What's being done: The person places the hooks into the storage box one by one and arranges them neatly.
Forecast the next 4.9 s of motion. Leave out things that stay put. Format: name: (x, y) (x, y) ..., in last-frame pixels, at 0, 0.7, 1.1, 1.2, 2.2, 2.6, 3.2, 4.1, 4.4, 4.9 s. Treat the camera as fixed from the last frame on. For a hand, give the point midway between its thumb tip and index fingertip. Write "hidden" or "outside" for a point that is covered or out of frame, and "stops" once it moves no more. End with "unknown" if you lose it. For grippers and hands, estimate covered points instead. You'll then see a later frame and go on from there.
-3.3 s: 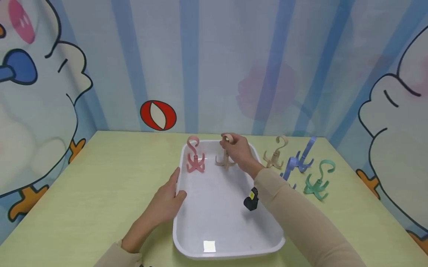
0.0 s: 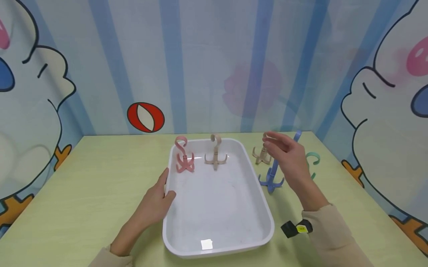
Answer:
blue plastic hook: (272, 176) (272, 176) (272, 176) (272, 176) (271, 175) (271, 175) (273, 175) (275, 170) (275, 167) (274, 163)
right hand: (261, 138) (270, 136) (274, 137) (275, 138) (268, 154) (266, 155) (266, 156) (270, 151) (271, 149) (270, 144)

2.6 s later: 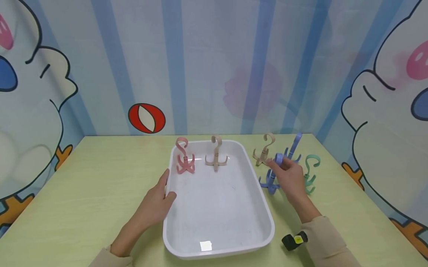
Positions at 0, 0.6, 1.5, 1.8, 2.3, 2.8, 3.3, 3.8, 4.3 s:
blue plastic hook: (272, 176) (274, 176) (277, 171) (277, 168) (276, 164) (273, 158) (260, 152) (241, 153) (232, 155)
right hand: (267, 157) (266, 158) (270, 153) (271, 151) (271, 146) (267, 140) (253, 137) (235, 140) (225, 142)

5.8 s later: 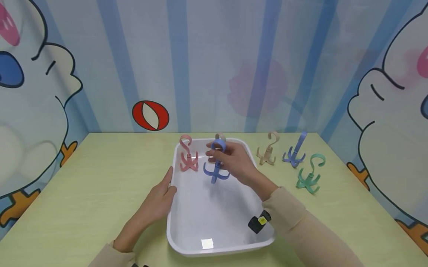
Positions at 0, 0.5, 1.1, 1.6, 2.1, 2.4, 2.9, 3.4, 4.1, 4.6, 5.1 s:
blue plastic hook: (218, 165) (210, 167) (201, 170) (197, 173) (195, 175) (193, 176) stops
right hand: (209, 148) (201, 151) (192, 155) (188, 158) (185, 160) (184, 160) (181, 161) (181, 163) (191, 153) (206, 147) (213, 146)

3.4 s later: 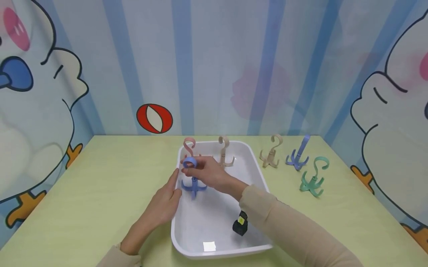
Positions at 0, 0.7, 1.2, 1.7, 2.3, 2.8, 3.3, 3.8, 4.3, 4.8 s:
right hand: (184, 165) (194, 156) (209, 150) (216, 148) (228, 146) (240, 145) (255, 149) (263, 153) (273, 157) (283, 160)

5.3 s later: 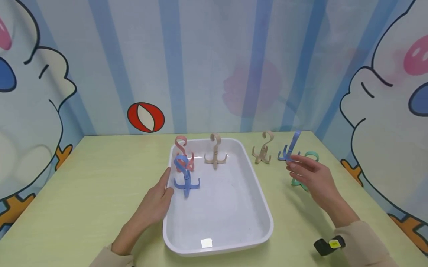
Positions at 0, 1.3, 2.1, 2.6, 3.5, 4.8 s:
green plastic hook: (305, 170) (305, 170) (305, 170) (304, 170) (300, 168) (273, 158)
right hand: (283, 159) (302, 163) (304, 156) (296, 151) (290, 149) (266, 139)

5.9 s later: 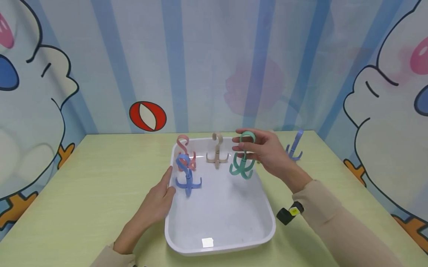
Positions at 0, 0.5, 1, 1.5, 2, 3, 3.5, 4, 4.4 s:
green plastic hook: (243, 158) (231, 160) (224, 163) (222, 168) (225, 172) stops
right hand: (235, 138) (224, 140) (216, 143) (214, 150) (215, 156) (224, 141) (243, 137) (256, 140) (263, 142)

